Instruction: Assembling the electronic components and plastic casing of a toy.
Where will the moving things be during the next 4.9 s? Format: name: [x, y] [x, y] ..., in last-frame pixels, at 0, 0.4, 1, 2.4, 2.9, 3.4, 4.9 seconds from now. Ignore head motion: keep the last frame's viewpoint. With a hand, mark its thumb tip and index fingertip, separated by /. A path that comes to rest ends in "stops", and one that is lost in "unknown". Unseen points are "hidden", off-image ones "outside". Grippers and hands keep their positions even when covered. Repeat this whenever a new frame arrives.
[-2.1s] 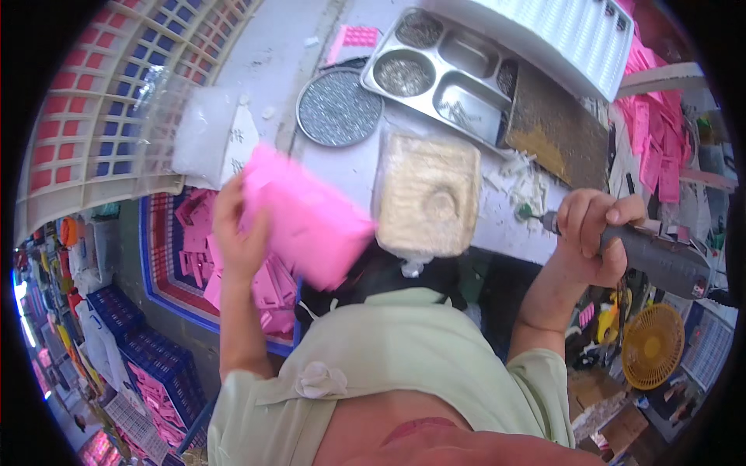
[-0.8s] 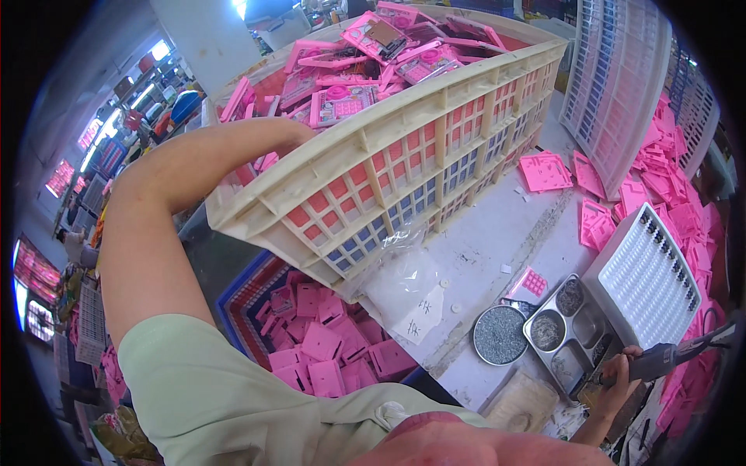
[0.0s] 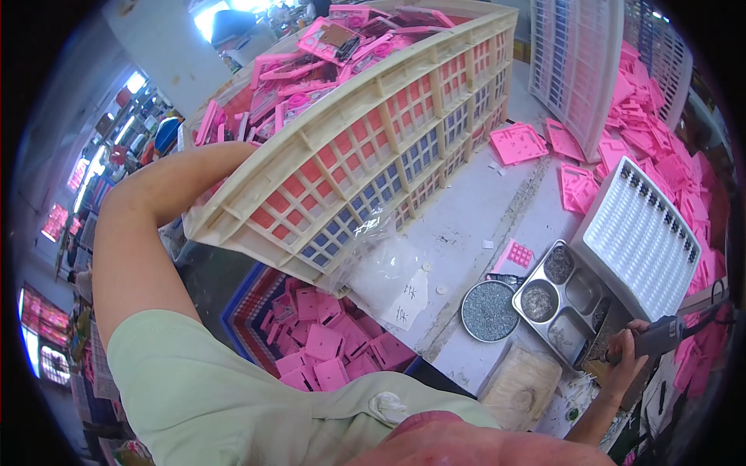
grey electric screwdriver: [656, 339] [656, 333] [651, 306] [666, 338] [674, 383] [673, 309] [673, 309]
pink toy panel with circuit board: hidden hidden hidden [229, 61] [547, 173] [533, 251] [514, 384]
pink toy panel with keypad and sticker: hidden hidden hidden [214, 62] [476, 169] [448, 229] [455, 240]
left hand: [274, 182]/[275, 181] [272, 156]/[276, 156] [315, 154]/[298, 138] [227, 21]/[215, 10] [518, 225]/[538, 219] [493, 273]/[498, 270] [485, 439]/[501, 434]
right hand: [627, 332]/[635, 321] [629, 325]/[634, 318] [616, 306]/[622, 296] [639, 344]/[646, 333] [651, 386]/[657, 376] [653, 397]/[673, 385] [492, 462]/[493, 449]

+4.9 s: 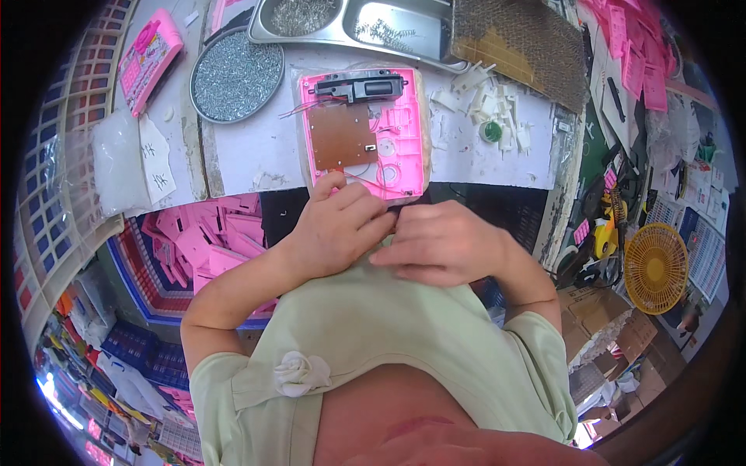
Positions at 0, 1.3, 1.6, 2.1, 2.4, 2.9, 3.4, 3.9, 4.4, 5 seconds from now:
small round black speaker: hidden hidden hidden hidden [415, 128] [389, 176] stops
white plastic latch: hidden hidden hidden hidden hidden hidden hidden [464, 101] [468, 145] [413, 174]
left hand: [374, 237]/[391, 217] [330, 218]/[328, 206] [329, 221]/[326, 210] [331, 217]/[324, 209] [328, 215]/[323, 203] [325, 215]/[326, 202] [318, 215]/[321, 202] [377, 55]/[369, 48] [415, 113]/[425, 107] [385, 167]/[391, 168]
right hand: [403, 273]/[383, 260] outside unknown

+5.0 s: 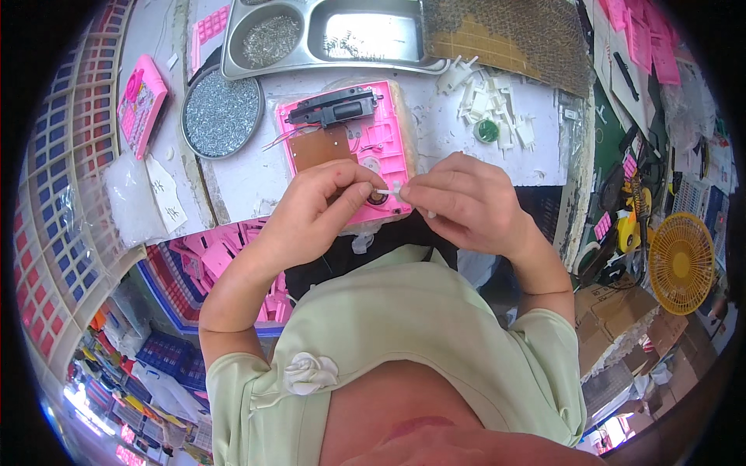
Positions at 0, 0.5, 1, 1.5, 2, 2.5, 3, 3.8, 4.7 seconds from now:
white plastic latch: [399, 190] [458, 183] [480, 173] [404, 163] [378, 165] [374, 165] [391, 165] stops
small metal spring: [380, 191] [423, 180] [438, 165] [372, 163] hidden hidden hidden hidden hidden
small grey motor: hidden hidden hidden hidden hidden hidden [576, 139] [455, 146] [477, 133]
left hand: [367, 187]/[377, 186] [379, 139]/[370, 131] [384, 166]/[380, 153] [341, 162]/[340, 151] [351, 161]/[345, 154] [354, 163]/[347, 157] [359, 199]/[366, 171] [446, 138]/[442, 138] [467, 137]/[458, 127]
right hand: [425, 208]/[408, 189] [451, 202]/[452, 171] [468, 191]/[471, 156] [426, 171]/[417, 152] [408, 178]/[393, 163] [400, 170]/[386, 159] [566, 129]/[569, 117] [461, 156]/[463, 133] [461, 150]/[474, 110]

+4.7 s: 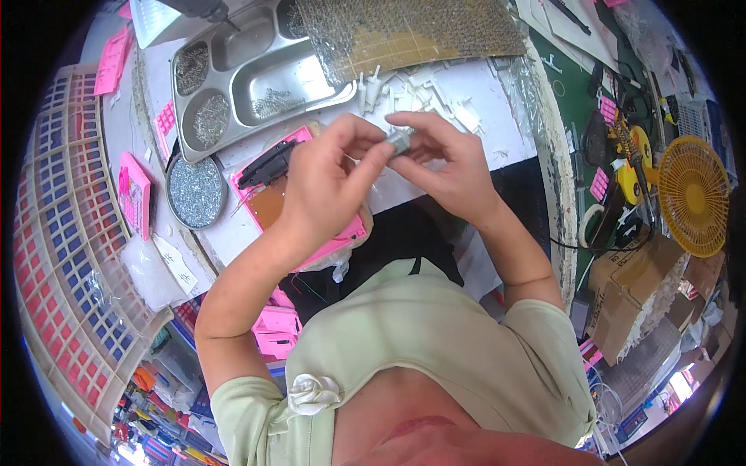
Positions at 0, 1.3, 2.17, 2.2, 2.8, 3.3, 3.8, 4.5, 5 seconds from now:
small grey motor: [399, 141] [457, 133] [440, 126] [447, 122] [464, 122] [461, 143] [351, 208] [341, 218] [334, 235]
left hand: [386, 149]/[377, 143] [374, 32]/[360, 31] [336, 152]/[343, 142] [334, 171]/[341, 161] [388, 172]/[394, 163] [379, 178]/[384, 164] [336, 231]/[326, 216] [334, 230]/[322, 226] [322, 236]/[308, 227]
right hand: [390, 163]/[390, 119] [456, 153]/[448, 116] [450, 137]/[429, 109] [456, 139]/[435, 108] [453, 142]/[457, 101] [451, 165]/[452, 120] [355, 226]/[332, 190] [350, 224]/[328, 181] [350, 238]/[329, 230]

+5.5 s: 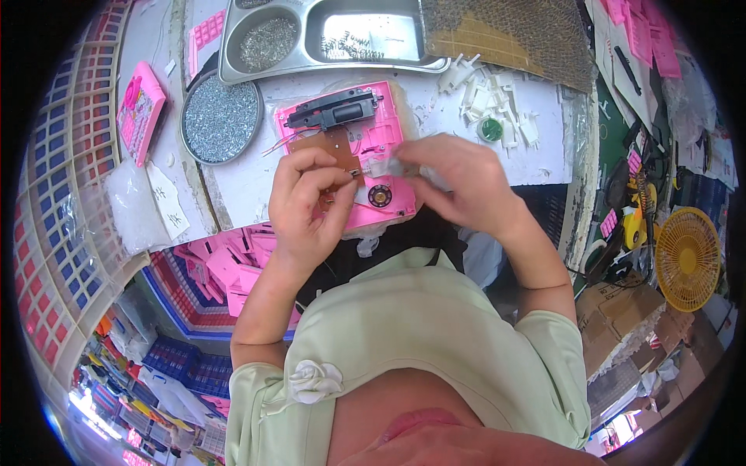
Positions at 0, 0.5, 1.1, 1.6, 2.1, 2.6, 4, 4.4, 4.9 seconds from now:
small grey motor: [403, 167] [388, 136] [387, 135] hidden hidden hidden hidden hidden [382, 134]
left hand: [355, 188]/[347, 173] [373, 202]/[371, 173] [304, 157]/[298, 147] [313, 166]/[306, 161] [311, 169]/[303, 162] [282, 184]/[261, 160] [302, 179]/[293, 154] [363, 151]/[370, 138] [360, 144]/[359, 139]
right hand: [417, 177]/[405, 151] [399, 145]/[393, 122] [400, 143]/[396, 123] [331, 144]/[321, 134] [335, 139]/[323, 132] [348, 138]/[334, 131] [354, 153]/[343, 140] [386, 159]/[383, 147] [404, 173]/[415, 166]

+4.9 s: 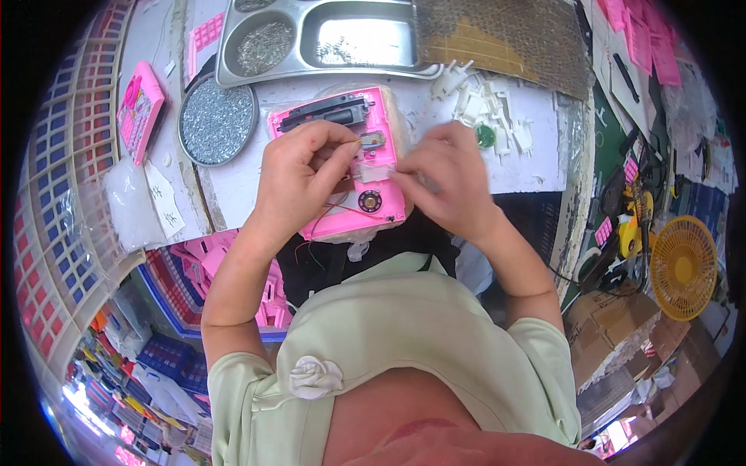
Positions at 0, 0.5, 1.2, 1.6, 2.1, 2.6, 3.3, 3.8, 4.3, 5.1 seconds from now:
black soldering iron: [643, 219] [638, 226] [548, 226] [465, 203] [459, 203] [461, 205] [469, 200] [461, 192] [451, 193] [463, 196]
left hand: [351, 149]/[350, 144] [357, 154]/[356, 145] [361, 152]/[356, 146] [360, 153]/[355, 146] [364, 154]/[356, 148] [361, 153]/[356, 145] [360, 152]/[355, 145] [365, 145]/[359, 140] stops
right hand: [395, 179]/[406, 171] [652, 241]/[649, 242] [539, 225]/[548, 202] [445, 204]/[450, 182] [436, 202]/[441, 181] [438, 204]/[444, 183] [447, 200]/[454, 178] [439, 192]/[444, 170] [430, 193]/[434, 173] [442, 192]/[452, 171]

